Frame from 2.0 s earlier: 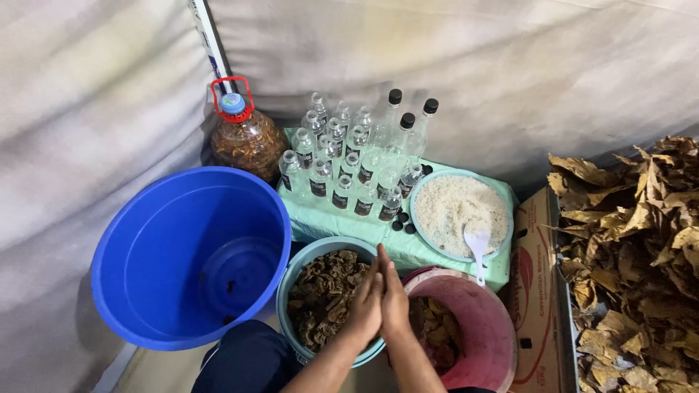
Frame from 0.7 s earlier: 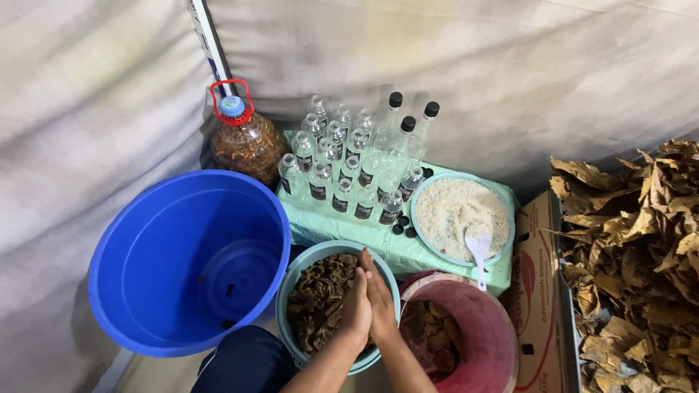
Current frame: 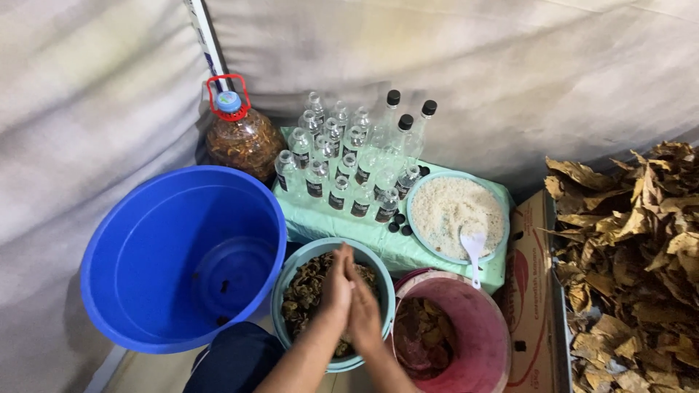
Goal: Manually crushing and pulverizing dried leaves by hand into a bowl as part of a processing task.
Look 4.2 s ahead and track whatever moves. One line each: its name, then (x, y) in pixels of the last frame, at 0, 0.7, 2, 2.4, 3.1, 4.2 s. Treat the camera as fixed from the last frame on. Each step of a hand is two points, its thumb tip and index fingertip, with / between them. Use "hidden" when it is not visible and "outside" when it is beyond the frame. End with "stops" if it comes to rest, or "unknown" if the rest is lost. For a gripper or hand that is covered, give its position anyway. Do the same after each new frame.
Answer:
handful of dried brown leaves: hidden (350, 295) (353, 293) (346, 288) (341, 308) hidden
left hand: (331, 252)/(340, 242) (329, 260)/(338, 250) (341, 284)/(354, 287) (334, 284)/(345, 287) (332, 291)/(337, 292) (391, 286)/(398, 288)
right hand: (354, 284)/(347, 262) (360, 271)/(352, 252) (357, 295)/(371, 260) (345, 290)/(350, 272) (344, 327)/(340, 302) (681, 342)/(679, 314)

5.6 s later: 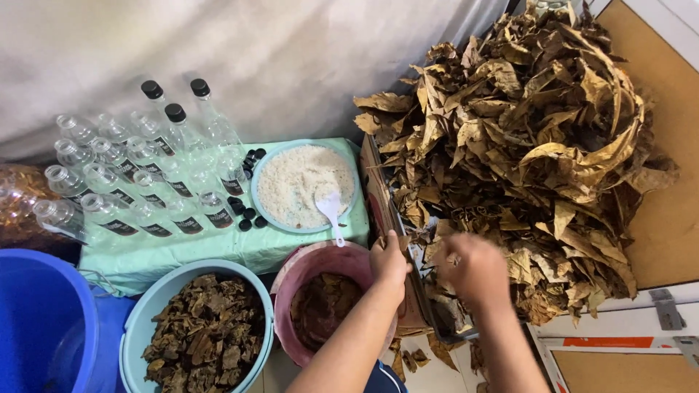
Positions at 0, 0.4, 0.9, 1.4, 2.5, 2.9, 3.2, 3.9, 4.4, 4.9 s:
handful of dried brown leaves: (402, 249) (405, 267) (431, 260) (414, 254) (375, 243) (260, 266) (193, 299) (195, 304) (196, 307) (172, 313)
left hand: (391, 233)/(385, 243) (397, 238)/(403, 262) (435, 221)/(443, 246) (406, 238)/(416, 244) (365, 222)/(386, 230) (269, 241)/(275, 240) (145, 266)/(172, 290) (200, 285)/(197, 257) (174, 278)/(175, 260) (148, 279)/(151, 263)
right hand: (445, 249)/(446, 250) (496, 210)/(494, 202) (462, 246)/(458, 240) (477, 229)/(476, 216) (385, 252)/(379, 245) (256, 294)/(245, 284) (198, 272)/(203, 266) (191, 285)/(189, 276) (194, 292)/(181, 285) (160, 304)/(154, 282)

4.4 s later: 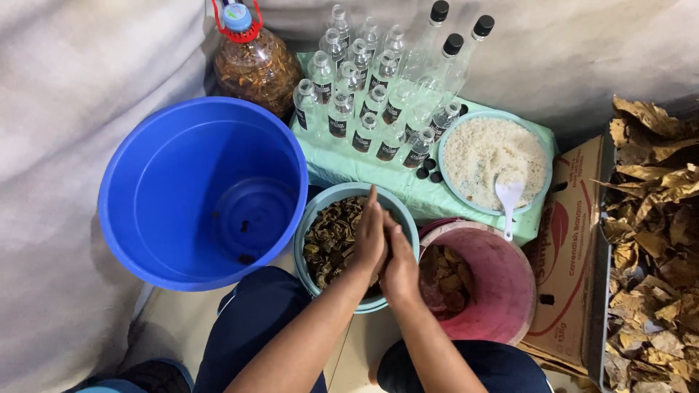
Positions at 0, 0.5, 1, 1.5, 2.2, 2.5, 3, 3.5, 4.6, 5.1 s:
handful of dried brown leaves: (386, 242) (376, 239) hidden hidden hidden (368, 233) (379, 243) hidden hidden hidden
handful of dried brown leaves: hidden hidden hidden hidden hidden hidden hidden hidden (667, 323) (604, 311)
left hand: (378, 205)/(375, 186) (373, 197)/(364, 180) (368, 195)/(360, 179) (391, 222)/(399, 211) (378, 219)/(386, 216) (358, 212)/(363, 212) (365, 222)/(366, 228) (505, 283)/(503, 283) (666, 297)/(665, 310) (600, 274)/(609, 307)
right hand: (401, 231)/(383, 215) (382, 229)/(374, 202) (381, 229)/(368, 207) (392, 224)/(390, 196) (381, 233)/(374, 213) (375, 240)/(368, 225) (397, 253)/(393, 249) (661, 306)/(662, 300) (652, 337)/(654, 332) (688, 345)/outside

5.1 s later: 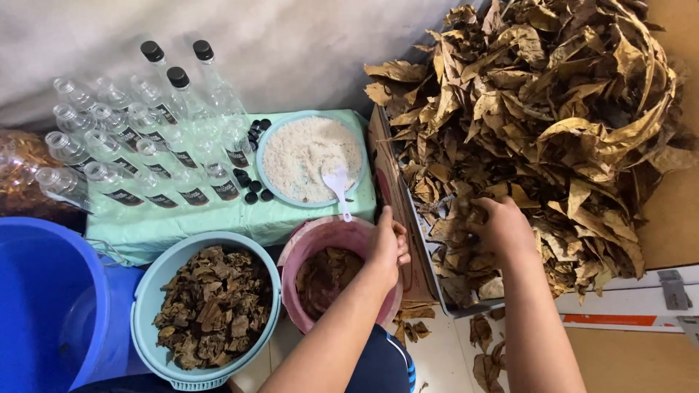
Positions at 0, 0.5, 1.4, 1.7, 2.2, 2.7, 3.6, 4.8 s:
handful of dried brown leaves: (400, 236) (409, 246) (232, 240) (193, 258) (197, 272) (185, 261) hidden hidden
left hand: (385, 208)/(401, 231) (409, 216)/(415, 234) (228, 226)/(235, 230) (192, 234)/(205, 235) (181, 252)/(198, 255) (200, 258)/(181, 239) (190, 265)/(206, 254) (164, 242)/(177, 232)
right hand: (470, 226)/(478, 205) (484, 217)/(480, 207) (224, 243)/(214, 246) (175, 261)/(163, 249) (174, 279)/(170, 279) (183, 258)/(188, 241) (192, 241)/(191, 224) (172, 267)/(165, 251)

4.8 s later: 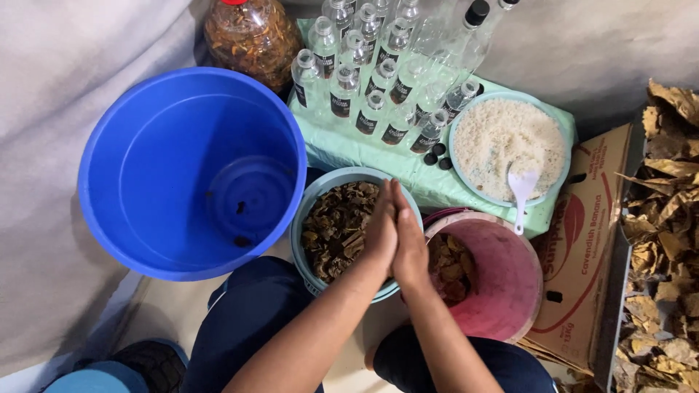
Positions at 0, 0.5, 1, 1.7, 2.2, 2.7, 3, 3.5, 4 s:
handful of dried brown leaves: hidden hidden hidden hidden outside outside (649, 362) (616, 349) (618, 355)
left hand: (388, 188)/(385, 177) (359, 190)/(370, 199) (369, 229)/(365, 225) (439, 249)/(435, 247) (539, 301)/(540, 302) (626, 331)/(606, 328) (639, 331)/(647, 345) (621, 315)/(626, 342) (620, 339)/(640, 360)
right hand: (389, 219)/(379, 195) (374, 216)/(363, 208) (377, 221)/(376, 224) (574, 286)/(580, 278) outside outside (648, 385)/(647, 361) outside outside

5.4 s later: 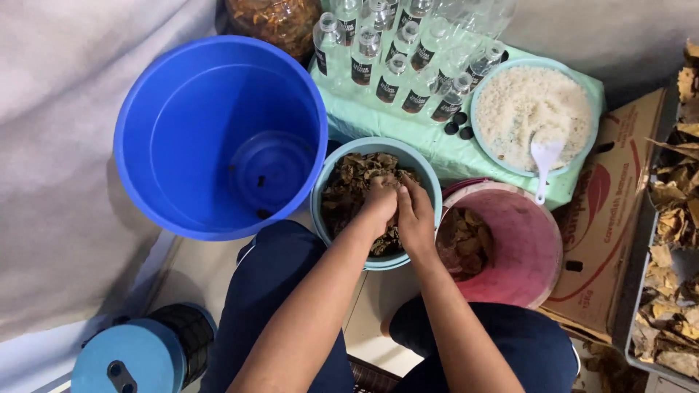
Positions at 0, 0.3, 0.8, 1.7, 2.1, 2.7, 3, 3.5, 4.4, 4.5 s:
handful of dried brown leaves: (396, 186) (410, 187) (398, 191) hidden hidden (390, 199) (404, 209) hidden hidden hidden
left hand: (392, 185)/(390, 178) (405, 187)/(410, 164) (383, 159)/(394, 156) (383, 157)/(389, 150) (393, 160)/(398, 151) (382, 190)/(382, 188) (393, 195)/(395, 193) (520, 256)/(524, 255) (616, 304)/(614, 303) (669, 298)/(637, 292)
right hand: (406, 185)/(405, 173) (419, 185)/(413, 173) (413, 168)/(400, 148) (401, 180)/(397, 160) (415, 170)/(405, 154) (379, 223)/(387, 195) (415, 224)/(420, 208) (694, 317)/outside outside outside

